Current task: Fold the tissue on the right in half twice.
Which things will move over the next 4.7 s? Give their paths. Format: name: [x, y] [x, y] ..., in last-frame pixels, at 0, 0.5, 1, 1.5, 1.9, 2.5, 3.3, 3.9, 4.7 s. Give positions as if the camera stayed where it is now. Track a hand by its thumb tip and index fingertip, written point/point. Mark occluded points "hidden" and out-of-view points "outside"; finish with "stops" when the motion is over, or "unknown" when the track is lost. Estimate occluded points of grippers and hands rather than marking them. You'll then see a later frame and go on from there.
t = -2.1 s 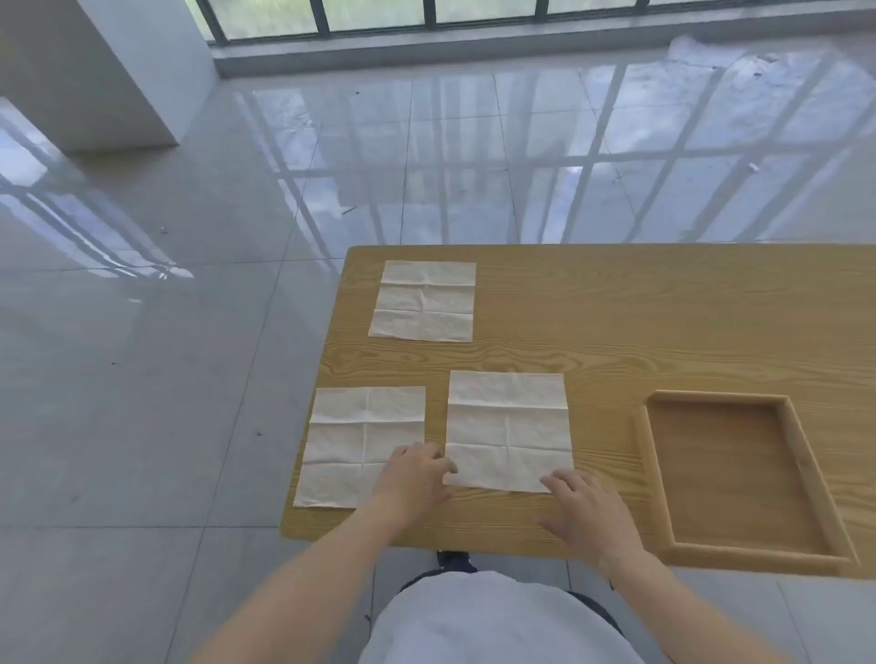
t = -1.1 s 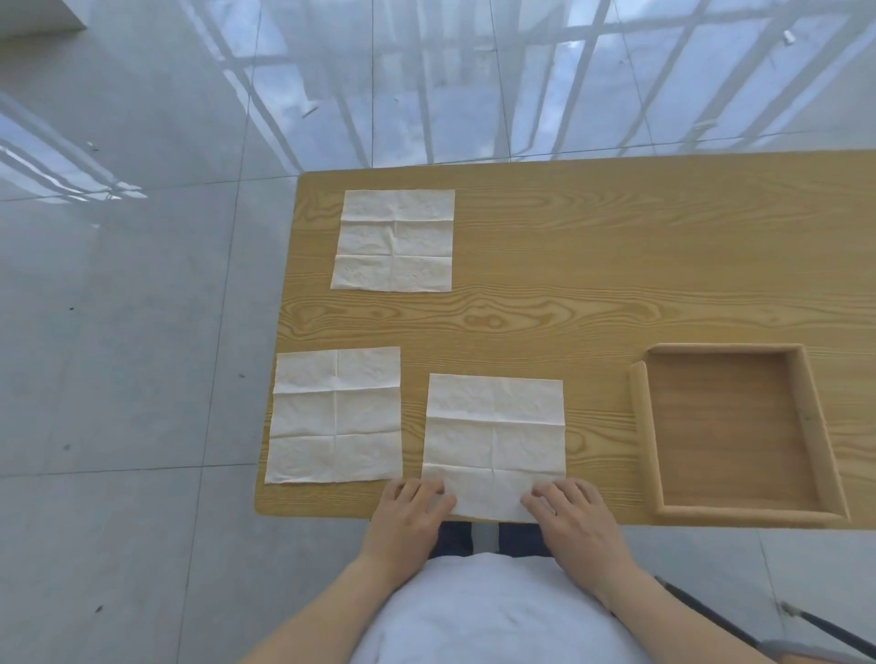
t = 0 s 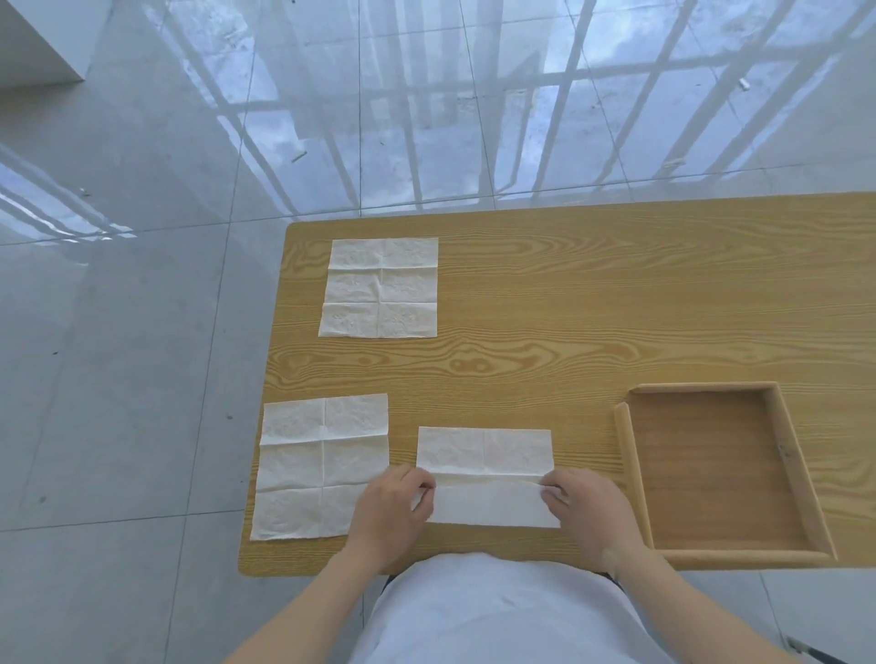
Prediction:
left hand: [428, 489]/[432, 489] [422, 482]/[423, 479] [427, 486]/[427, 468] [429, 473]/[429, 471] [423, 465]/[424, 466] [417, 483]/[418, 485] [497, 504]/[479, 451] [445, 501]/[430, 451] [425, 470]/[426, 454]
right hand: [548, 487]/[541, 490] [552, 477]/[546, 471] [545, 501]/[540, 473] [540, 484]/[539, 477] [541, 470]/[543, 471] [551, 489]/[549, 485] [491, 508]/[499, 457] [533, 511]/[550, 456] [530, 538]/[565, 466]

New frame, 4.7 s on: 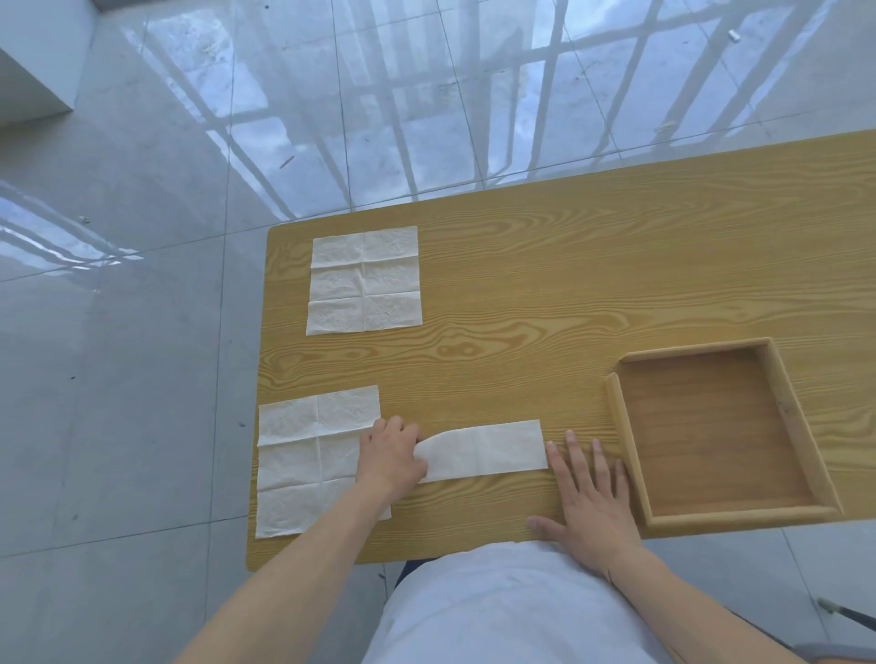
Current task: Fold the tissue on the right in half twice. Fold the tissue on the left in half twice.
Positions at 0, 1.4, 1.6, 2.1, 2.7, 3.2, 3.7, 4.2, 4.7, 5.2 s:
white paper tissue: [479, 450] [508, 447] [506, 446] [496, 429] [492, 418] stops
white paper tissue: [319, 460] [319, 460] [319, 460] [319, 460] [319, 460] [319, 460] [325, 462] [327, 489] [320, 496] [315, 478]
left hand: [419, 458]/[420, 442] [504, 465]/[505, 446] [487, 501]/[491, 462] [469, 486]/[480, 441] [456, 498]/[452, 471] [316, 533]/[319, 507] [276, 592]/[280, 535] [256, 579]/[267, 568] [255, 566]/[254, 570] [250, 520]/[253, 517]
right hand: [527, 516]/[558, 441] [558, 503]/[553, 439] [561, 506]/[536, 449] [554, 478]/[518, 436] [510, 495]/[504, 480] [392, 526]/[395, 507] [360, 592]/[357, 527] [387, 573]/[358, 556] [368, 559]/[360, 563] [360, 508]/[350, 502]

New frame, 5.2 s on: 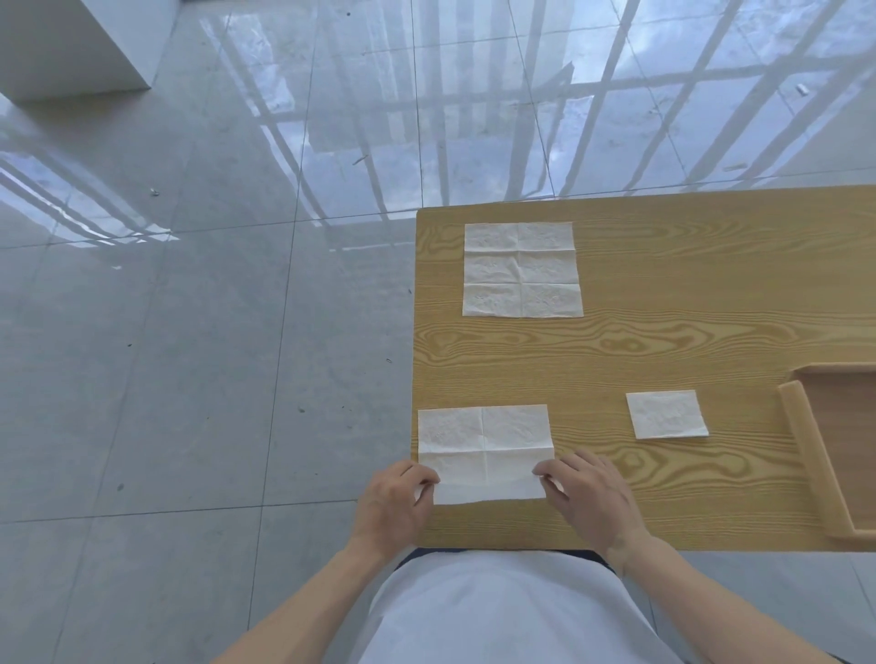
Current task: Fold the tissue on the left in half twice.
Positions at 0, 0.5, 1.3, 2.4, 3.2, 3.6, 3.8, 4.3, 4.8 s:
left hand: [428, 489]/[434, 486] [424, 457]/[431, 451] [434, 462]/[433, 445] [427, 445]/[430, 444] [426, 479]/[430, 479] [477, 475]/[472, 444] [504, 481]/[490, 429] [454, 479]/[441, 432] [448, 463]/[438, 419]
right hand: [547, 488]/[540, 480] [544, 449]/[536, 444] [539, 464]/[534, 444] [548, 444]/[549, 444] [562, 484]/[560, 477] [524, 481]/[524, 444] [502, 487]/[508, 438] [537, 488]/[553, 441] [568, 500]/[591, 450]

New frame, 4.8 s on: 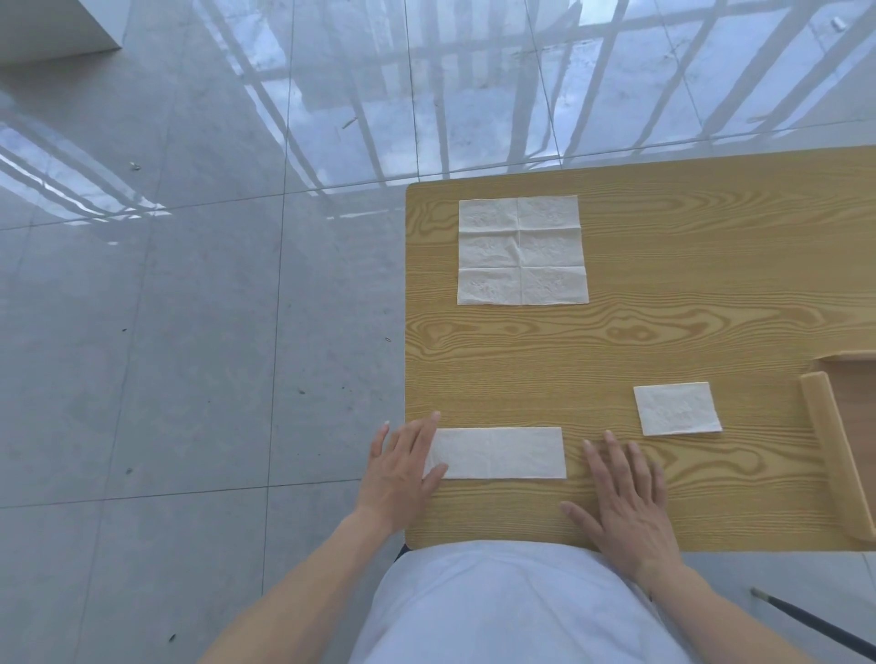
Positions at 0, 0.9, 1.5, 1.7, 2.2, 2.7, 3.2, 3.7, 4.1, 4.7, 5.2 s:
white paper tissue: [494, 453] [490, 450] [537, 446] [544, 444] [521, 446] [523, 448] [525, 459] [520, 460] [517, 460] [573, 454] [661, 442]
left hand: [443, 464]/[432, 418] [445, 457]/[438, 450] [534, 444]/[525, 434] [553, 443]/[534, 435] [490, 440]/[482, 422] [491, 440]/[488, 423] [491, 456]/[504, 445] [491, 464]/[492, 457] [485, 455]/[481, 457] [541, 458]/[543, 453] [624, 448]/[627, 445]
right hand: [569, 501]/[593, 447] [568, 510]/[604, 450] [587, 523]/[611, 457] [593, 526]/[610, 458] [570, 457]/[570, 419] [545, 452]/[545, 423] [552, 455]/[551, 447] [553, 481]/[548, 463] [544, 470]/[548, 474] [610, 458]/[617, 458] [702, 442]/[709, 441]

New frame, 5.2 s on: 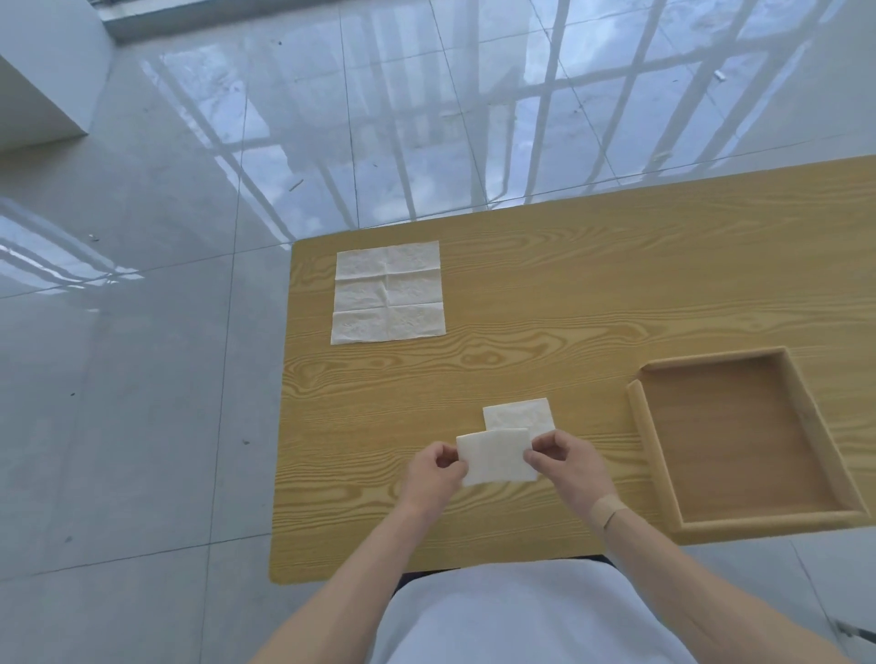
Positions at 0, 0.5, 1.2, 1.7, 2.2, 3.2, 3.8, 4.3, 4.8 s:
white paper tissue: [495, 457] [516, 431] [519, 426] stops
left hand: [460, 466]/[463, 463] [483, 439]/[482, 435] [488, 433]/[488, 429] [488, 431]/[487, 428] [488, 430]/[486, 427] [492, 435]/[486, 428] [490, 475]/[495, 434] [488, 475]/[496, 430] [443, 460]/[448, 421]
right hand: [524, 454]/[530, 452] [543, 423]/[546, 420] [547, 418]/[550, 418] [547, 418]/[552, 417] [545, 417]/[552, 417] [551, 432]/[555, 420] [558, 482]/[550, 443] [554, 468]/[542, 428] [521, 444]/[517, 425]

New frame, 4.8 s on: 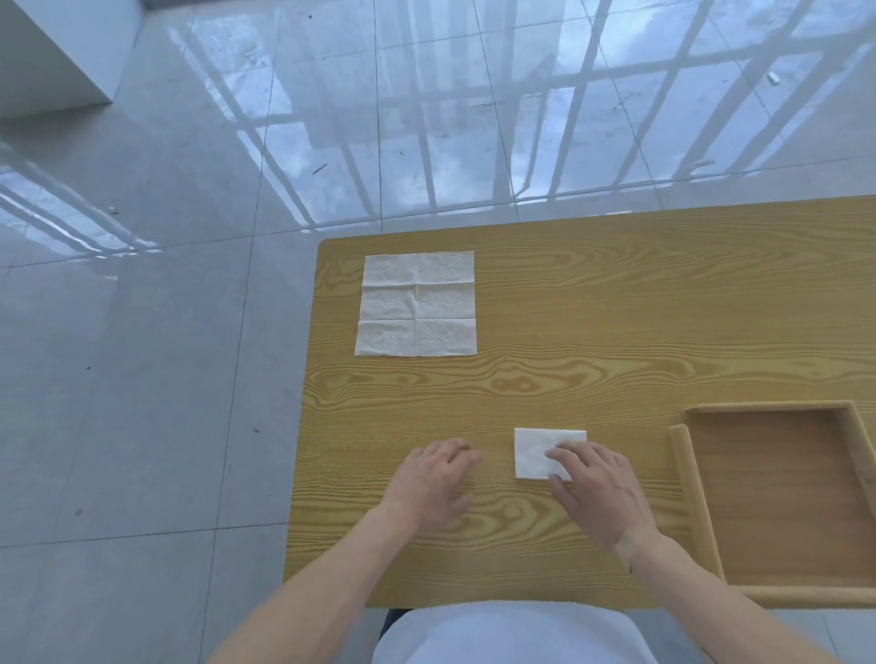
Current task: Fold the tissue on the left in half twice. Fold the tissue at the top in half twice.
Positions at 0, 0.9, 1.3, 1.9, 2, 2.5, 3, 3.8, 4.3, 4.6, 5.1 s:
white paper tissue: [416, 303] [423, 306] [422, 321] [404, 377] [400, 388] [404, 433] [407, 431] stops
left hand: [472, 494]/[478, 451] [368, 353]/[370, 338] [366, 361]/[364, 364] [359, 432]/[358, 432] [357, 444]/[357, 443] [341, 470]/[342, 471] [346, 435]/[347, 440] [387, 453]/[391, 428] [373, 430]/[374, 422] [360, 426]/[361, 423] [354, 418]/[352, 423]
right hand: [558, 485]/[554, 464] [460, 358]/[461, 340] [463, 363]/[465, 364] [465, 432]/[458, 423] [460, 433]/[457, 433] [452, 463]/[449, 463] [456, 433]/[450, 426] [441, 452]/[436, 424] [441, 445]/[439, 427] [452, 430]/[452, 427] [453, 429]/[453, 428]

